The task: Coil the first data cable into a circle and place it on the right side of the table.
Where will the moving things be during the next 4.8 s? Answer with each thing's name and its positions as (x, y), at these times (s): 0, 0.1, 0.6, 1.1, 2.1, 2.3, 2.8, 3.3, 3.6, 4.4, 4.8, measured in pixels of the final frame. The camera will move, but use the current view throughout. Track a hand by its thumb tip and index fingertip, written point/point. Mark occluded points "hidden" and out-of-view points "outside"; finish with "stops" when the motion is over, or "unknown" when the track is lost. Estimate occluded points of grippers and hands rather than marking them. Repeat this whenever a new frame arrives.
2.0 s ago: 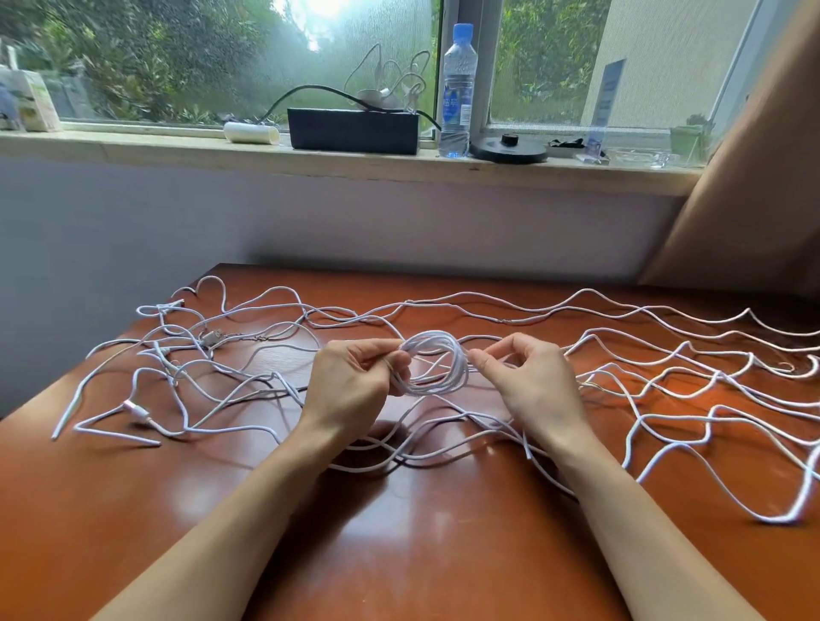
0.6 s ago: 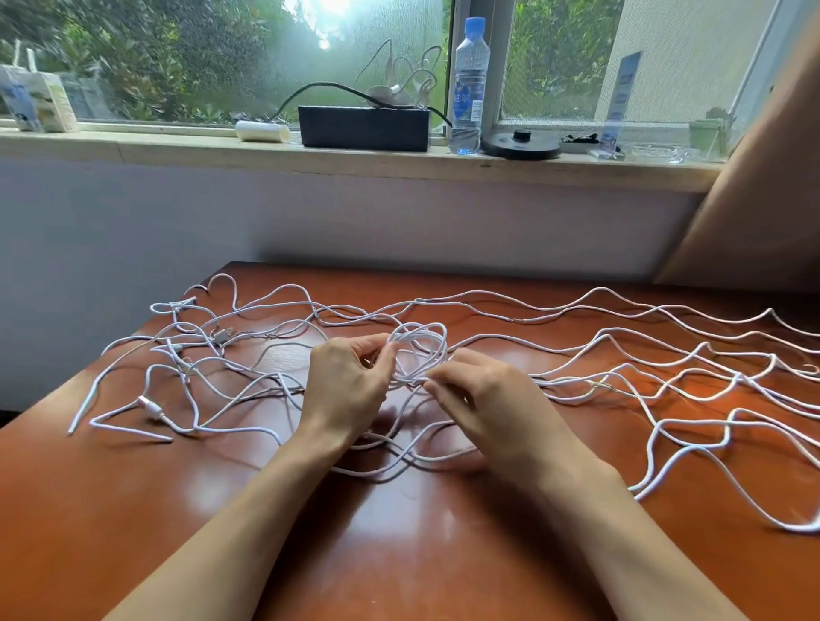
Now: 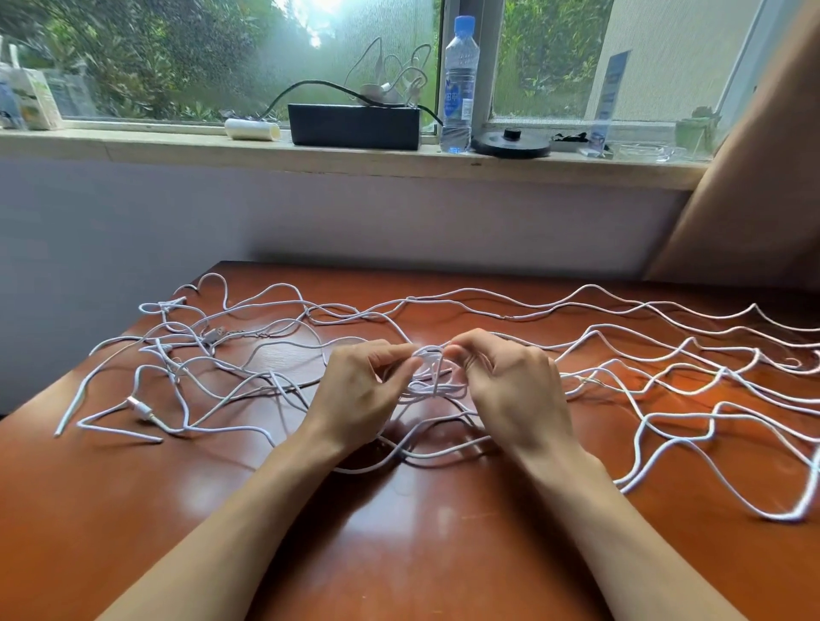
white coiled data cable: (432, 371) (435, 375) (460, 409) (475, 419) (399, 325) (400, 333) (409, 356) (443, 394) (448, 397) (440, 357) (421, 345)
left hand: (420, 357)/(431, 353) (421, 359)/(431, 352) (430, 377)/(451, 372) (441, 396)/(465, 401) (373, 327)/(389, 350) (373, 330)/(378, 358) (382, 344)/(388, 361) (422, 378)/(429, 392) (424, 381)/(435, 390) (417, 348)/(426, 369) (393, 339)/(399, 364)
right hand: (449, 344)/(450, 347) (457, 341)/(456, 347) (473, 331)/(473, 341) (483, 332)/(481, 343) (428, 374)/(440, 385) (415, 389)/(425, 398) (418, 385)/(417, 393) (444, 352)/(446, 350) (448, 354)/(464, 352) (452, 355)/(456, 368) (428, 379)/(423, 379)

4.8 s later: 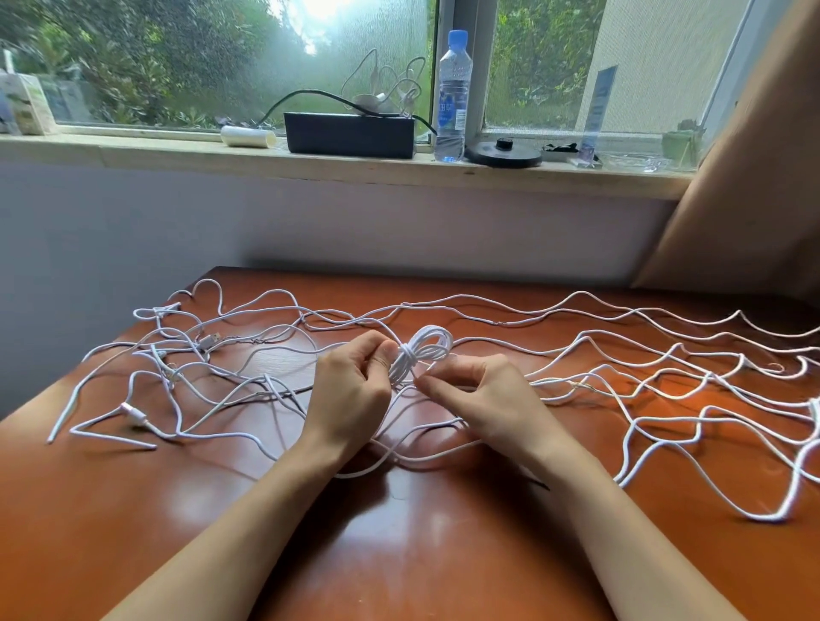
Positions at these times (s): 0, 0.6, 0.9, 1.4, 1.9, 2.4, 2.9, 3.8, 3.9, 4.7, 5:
white coiled data cable: (416, 351) (413, 357) (408, 364) (410, 376) (419, 374) (421, 365) (425, 367) (434, 367) (435, 367) (427, 367) (419, 364)
left hand: (388, 345)/(394, 369) (388, 349)/(397, 363) (387, 352)/(396, 369) (402, 358)/(401, 374) (412, 352)/(420, 359) (416, 365)/(417, 345) (423, 363)/(428, 349) (421, 364)/(409, 353) (422, 365)/(409, 355) (413, 357)/(403, 353) (414, 357)/(407, 352)
right hand: (423, 384)/(418, 384) (416, 377)/(418, 373) (417, 376)/(419, 376) (422, 365)/(423, 366) (426, 364)/(429, 360) (440, 355)/(436, 359) (437, 356)/(440, 357) (442, 351)/(453, 346) (444, 351)/(452, 347) (437, 350)/(425, 354) (423, 360)/(424, 350)

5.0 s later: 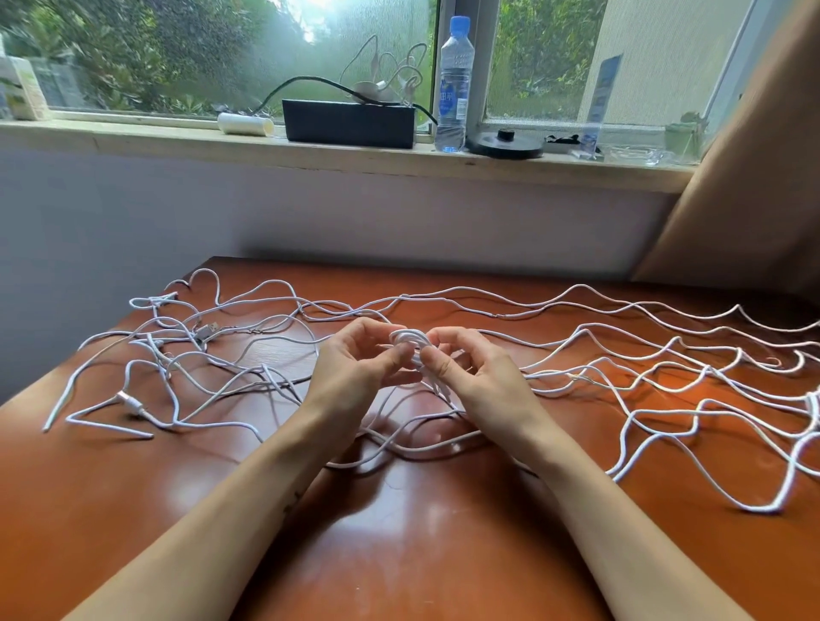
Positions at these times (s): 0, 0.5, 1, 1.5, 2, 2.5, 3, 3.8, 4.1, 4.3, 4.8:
white coiled data cable: (418, 355) (424, 365) (430, 374) (429, 377) (428, 374) (431, 369) (424, 362) (542, 388) (713, 424) outside outside
left hand: (412, 348)/(406, 343) (415, 362)/(409, 355) (418, 367)/(410, 359) (417, 369)/(405, 361) (412, 368)/(402, 364) (415, 355)/(406, 361) (419, 355)/(407, 359) (493, 372)/(490, 359) (636, 408)/(629, 382) (729, 428)/(721, 402) outside
right hand: (422, 351)/(422, 341) (428, 357)/(421, 357) (430, 361)/(416, 363) (429, 365)/(413, 361) (424, 361)/(408, 360) (431, 355)/(425, 355) (432, 354)/(425, 349) (541, 390)/(549, 369) (690, 422)/(692, 400) (800, 448)/(801, 422) outside

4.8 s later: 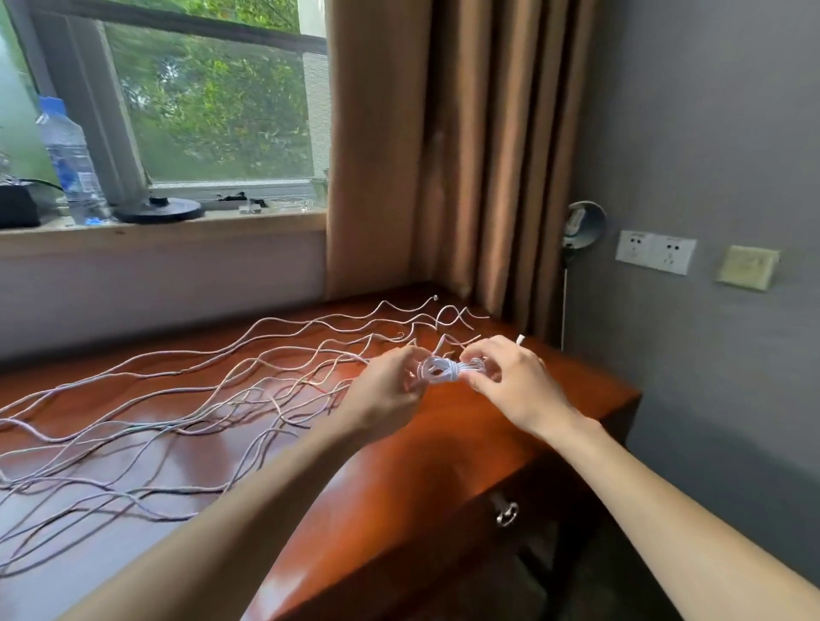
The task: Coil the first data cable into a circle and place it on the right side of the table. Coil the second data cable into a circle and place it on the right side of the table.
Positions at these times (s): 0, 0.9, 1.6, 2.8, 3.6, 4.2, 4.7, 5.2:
white coiled data cable: (448, 369) (518, 326) (514, 344) (524, 338) (520, 341) (520, 341) hidden hidden
long white data cable: (263, 438) (263, 438) (426, 378) (513, 364) (390, 402) (189, 329) (53, 376) outside
left hand: (427, 376)/(432, 353) (500, 348)/(507, 310) (483, 355)/(493, 347) (480, 345)/(498, 316) (318, 322)/(308, 341) (124, 358)/(136, 398) outside outside
right hand: (461, 374)/(462, 362) (541, 323)/(529, 317) (545, 335)/(533, 325) (535, 350)/(525, 340) (386, 302)/(386, 313) (210, 325)/(219, 326) (82, 382)/(79, 380) outside

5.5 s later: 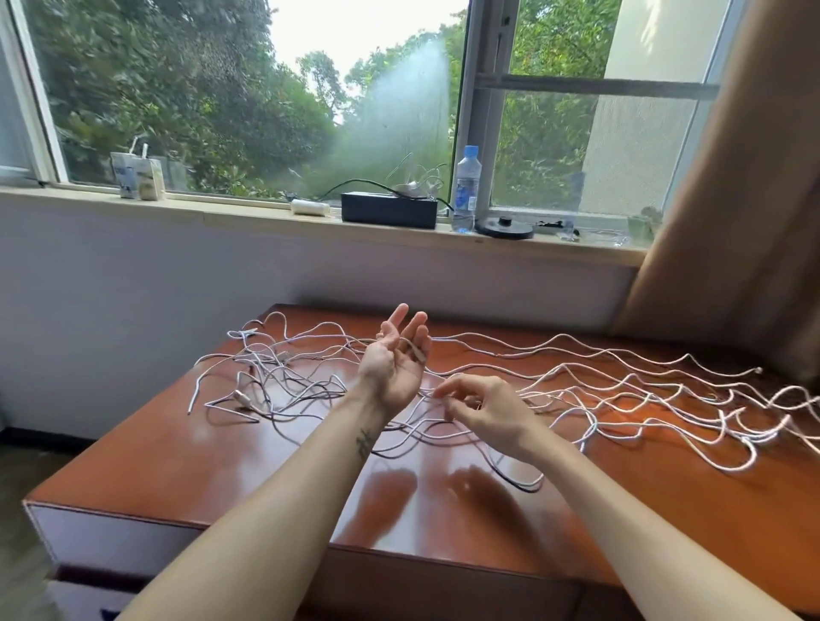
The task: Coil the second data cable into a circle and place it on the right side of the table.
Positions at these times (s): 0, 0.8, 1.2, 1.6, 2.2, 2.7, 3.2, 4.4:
long white data cable: (423, 368) (434, 385) (429, 363) (426, 359) (433, 357) (410, 340) (401, 352) (394, 346)
left hand: (396, 329)/(412, 310) (415, 330)/(441, 338) (428, 338)/(436, 359) (433, 364)/(428, 367) (432, 354)/(424, 389) (391, 337)/(397, 357) (377, 335)/(373, 344) (414, 338)/(425, 325)
right hand: (445, 402)/(434, 400) (456, 402)/(466, 400) (457, 369)/(466, 371) (462, 345)/(466, 335) (469, 366)/(471, 364) (473, 371)/(469, 366) (459, 386)/(455, 380) (455, 378)/(447, 355)

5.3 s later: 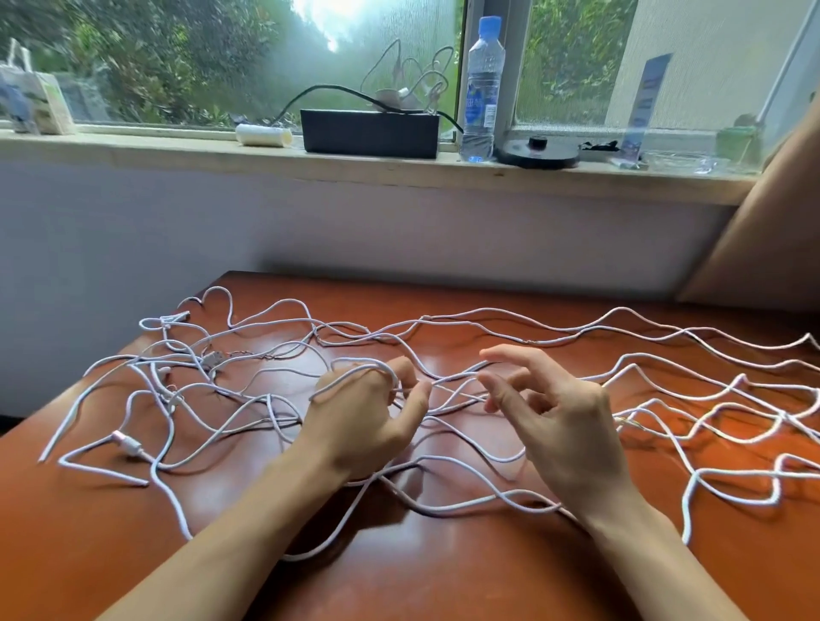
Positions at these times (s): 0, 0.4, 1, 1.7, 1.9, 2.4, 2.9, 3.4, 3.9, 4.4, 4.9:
long white data cable: (378, 369) (379, 371) (394, 384) (346, 351) (335, 346) (326, 337) (356, 340) (387, 360) (382, 361) (386, 365) (387, 378)
left hand: (430, 386)/(408, 392) (432, 387)/(393, 410) (412, 364)/(408, 433) (320, 324)/(326, 351) (299, 318)/(333, 305) (344, 316)/(357, 289) (389, 335)/(400, 293) (432, 386)/(434, 387) (417, 360)/(397, 397) (412, 377)/(421, 425) (406, 364)/(418, 416)
right hand: (483, 379)/(486, 351) (504, 373)/(481, 357) (491, 375)/(476, 364) (466, 392)/(461, 389) (448, 407)/(439, 408) (454, 389)/(446, 367) (495, 365)/(507, 356) (518, 354)/(536, 332) (516, 356)/(515, 328) (521, 353)/(534, 342) (505, 364)/(523, 364)

